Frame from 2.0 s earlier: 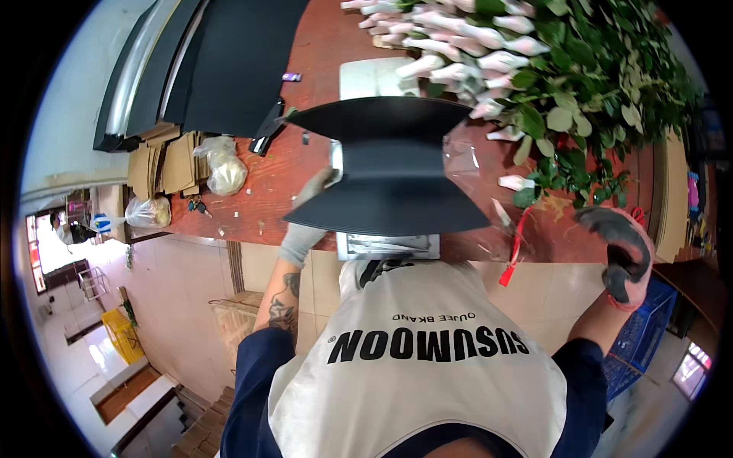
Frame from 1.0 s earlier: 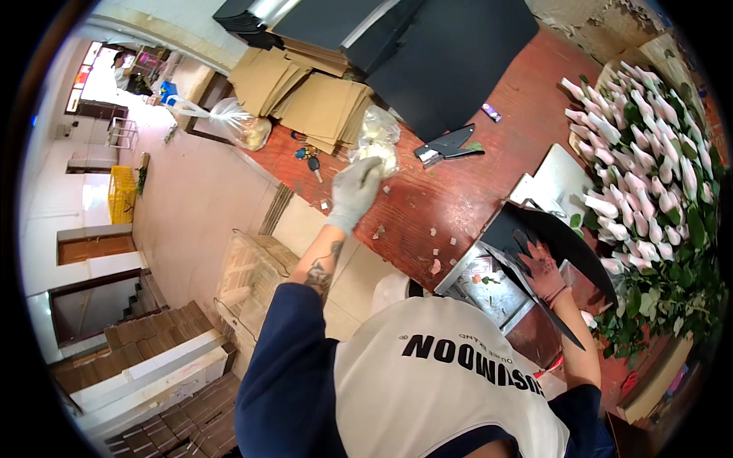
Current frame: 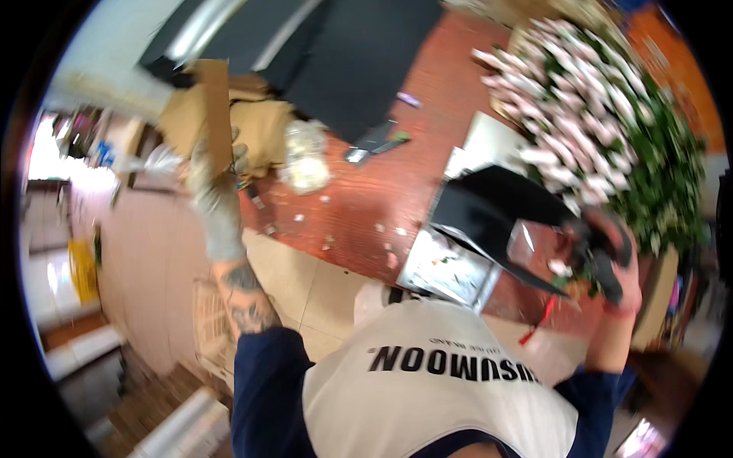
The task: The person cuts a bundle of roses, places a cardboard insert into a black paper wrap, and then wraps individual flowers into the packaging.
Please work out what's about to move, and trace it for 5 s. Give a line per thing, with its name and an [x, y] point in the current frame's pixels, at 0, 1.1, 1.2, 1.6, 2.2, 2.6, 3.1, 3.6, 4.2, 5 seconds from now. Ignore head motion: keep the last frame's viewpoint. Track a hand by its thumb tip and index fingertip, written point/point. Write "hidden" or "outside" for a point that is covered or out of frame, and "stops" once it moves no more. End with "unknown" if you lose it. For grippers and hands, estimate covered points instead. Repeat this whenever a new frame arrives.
black paper wrap: [493, 223] [479, 241] [479, 242] [480, 242] [478, 242] [477, 240] [479, 241] [479, 230] stops
brown cardboard insert: [214, 114] [471, 228] [467, 225] [472, 234] [457, 224] [459, 222] stops
pink rose with sleeved bud: [582, 277] [582, 277] [582, 277] [582, 277] [582, 277] [582, 277] [582, 277] [585, 276] [614, 270] [614, 260]
left hand: [211, 157]/[217, 130] [427, 238]/[436, 232] [424, 237]/[434, 233] [422, 258]/[428, 253] [411, 248]/[421, 241] [421, 230]/[432, 209] [431, 231]/[446, 209] [421, 224]/[434, 198] [377, 255]/[383, 236] [380, 257]/[386, 235]
right hand: [592, 258]/[575, 205] [481, 223]/[476, 228] [479, 223]/[475, 228] [483, 235]/[475, 230] [468, 225]/[471, 233] [470, 225]/[474, 233] [461, 223]/[470, 226] [571, 289]/[575, 279] [606, 274]/[616, 269] [615, 266]/[624, 251]

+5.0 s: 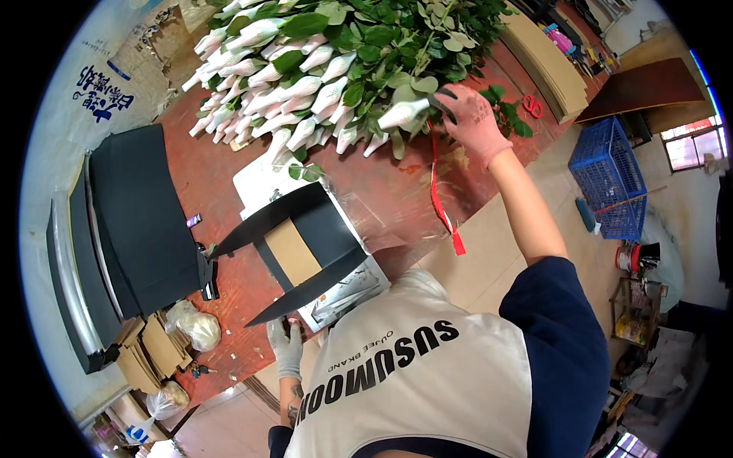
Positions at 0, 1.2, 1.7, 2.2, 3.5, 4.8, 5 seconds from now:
red plastic strap: [436, 197] [478, 149] [482, 88] [478, 53] [496, 52] stops
pink rose with sleeved bud: [452, 103] [408, 128] stops
left hand: [293, 323]/[280, 306] [356, 316]/[348, 308] [416, 272]/[408, 267] [434, 291]/[425, 289] [419, 224]/[410, 216] [344, 338]/[350, 340] [339, 332]/[344, 334]
right hand: [442, 115]/[431, 95] [484, 159]/[486, 155] [493, 92]/[492, 91] [479, 64]/[473, 56] [421, 139]/[408, 134] [383, 98]/[372, 91] [379, 94]/[371, 86]

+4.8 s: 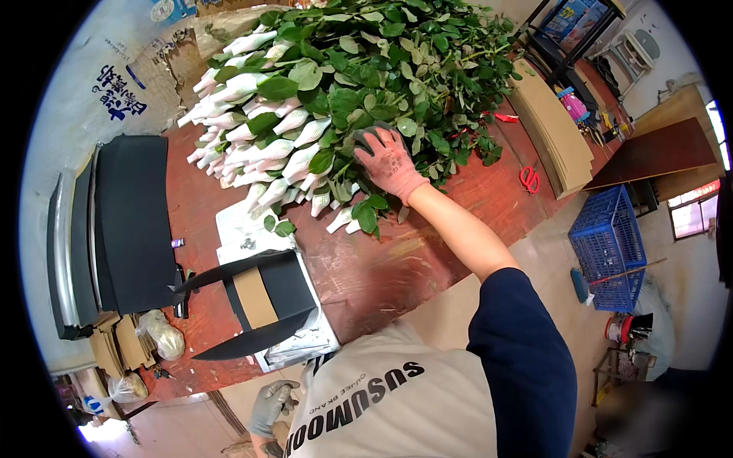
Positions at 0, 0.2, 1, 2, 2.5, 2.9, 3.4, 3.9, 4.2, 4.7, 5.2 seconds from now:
pink rose with sleeved bud: [384, 200] [384, 200] [384, 200] [384, 200] [384, 200] [384, 200] [384, 200] [384, 200] [392, 212] [566, 127] [471, 25]
pink rose with sleeved bud: [372, 143] [374, 135] [555, 173] [352, 280] [364, 278] [343, 294] [343, 289] [353, 288] [363, 279] [367, 276] [360, 281]
pink rose with sleeved bud: hidden hidden hidden [376, 129] [654, 82] [328, 283] [351, 271] [349, 275] [360, 267] [364, 264] [355, 266]
left hand: [288, 386]/[296, 388] [285, 380]/[292, 382] [161, 365]/[162, 350] [247, 324]/[245, 307] [251, 326]/[253, 313] [253, 325]/[252, 315] [252, 328]/[246, 318] [254, 329]/[250, 303] [252, 331]/[247, 303] [253, 330]/[250, 304] [253, 334]/[248, 308]
right hand: [365, 165]/[355, 155] [362, 159]/[355, 150] [582, 166]/[572, 130] [369, 155]/[357, 141] [674, 82]/[669, 65] [322, 281]/[302, 269] [304, 298]/[295, 296] [357, 248]/[355, 227] [395, 217]/[387, 205] [581, 112]/[583, 99] [402, 72]/[385, 49]

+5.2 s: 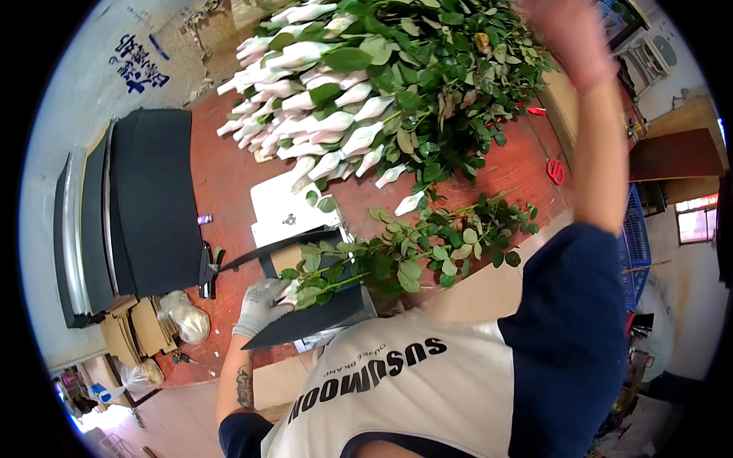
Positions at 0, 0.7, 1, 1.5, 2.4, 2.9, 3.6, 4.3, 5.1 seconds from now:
red plastic strap: [533, 110] [533, 110] [501, 192] [481, 214] [501, 132] [500, 156] stops
pink rose with sleeved bud: [444, 177] [503, 153] [645, 158] hidden hidden hidden hidden hidden hidden
pink rose with sleeved bud: hidden hidden hidden hidden hidden hidden outside [416, 17] [674, 82]
right hand: [467, 61]/[450, 37] [498, 183]/[497, 168] [701, 186]/[699, 178] unknown

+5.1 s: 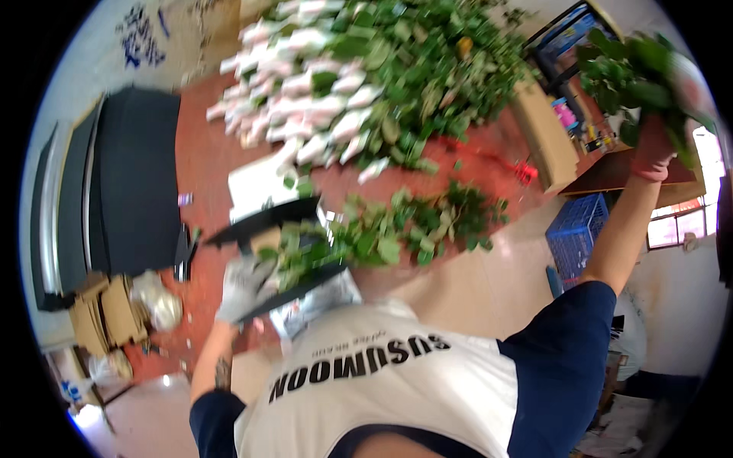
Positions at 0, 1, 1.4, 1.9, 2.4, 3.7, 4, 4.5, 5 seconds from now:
pink rose with sleeved bud: [636, 80] [362, 214] [375, 209] [370, 199] stops
bunch of pink roses: hidden hidden hidden hidden hidden [375, 40] [377, 44] outside outside
left hand: [275, 289]/[272, 263] [277, 290]/[275, 270] [275, 291]/[274, 259] [276, 295]/[270, 274] [280, 301]/[269, 281] stops
right hand: [673, 97]/[681, 85] [311, 232]/[296, 224] [316, 246]/[304, 237] outside [370, 13]/[357, 8] [393, 76]/[365, 29] [382, 71]/[361, 38] outside [362, 54]/[353, 21]

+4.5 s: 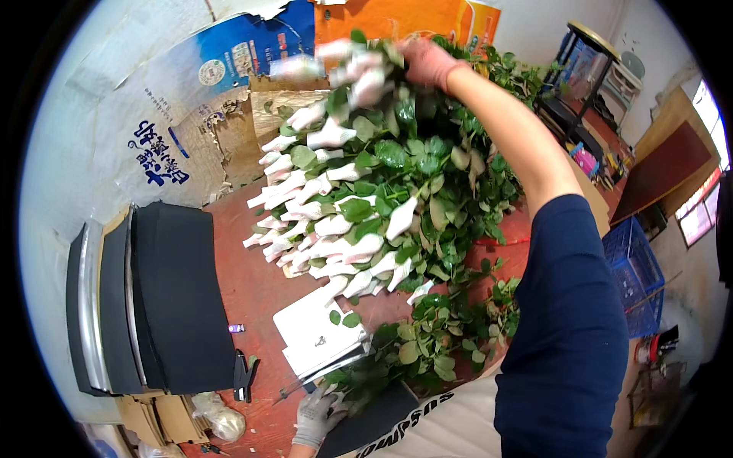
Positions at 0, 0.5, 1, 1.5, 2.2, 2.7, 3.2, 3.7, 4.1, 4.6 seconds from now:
bunch of pink roses: [418, 80] [405, 115] [405, 115] [405, 115] [383, 120] [403, 36] [408, 148] [398, 149] [404, 139] [389, 64]
pink rose with sleeved bud: hidden hidden [412, 161] [508, 38] hidden hidden hidden hidden hidden hidden
right hand: [400, 71]/[388, 58] [395, 189]/[378, 149] [404, 152]/[382, 137] [503, 48]/[498, 37] [389, 147]/[371, 119] [439, 20]/[438, 16] [408, 182]/[389, 161] [388, 143]/[358, 109] [396, 146]/[380, 134] [392, 8]/outside

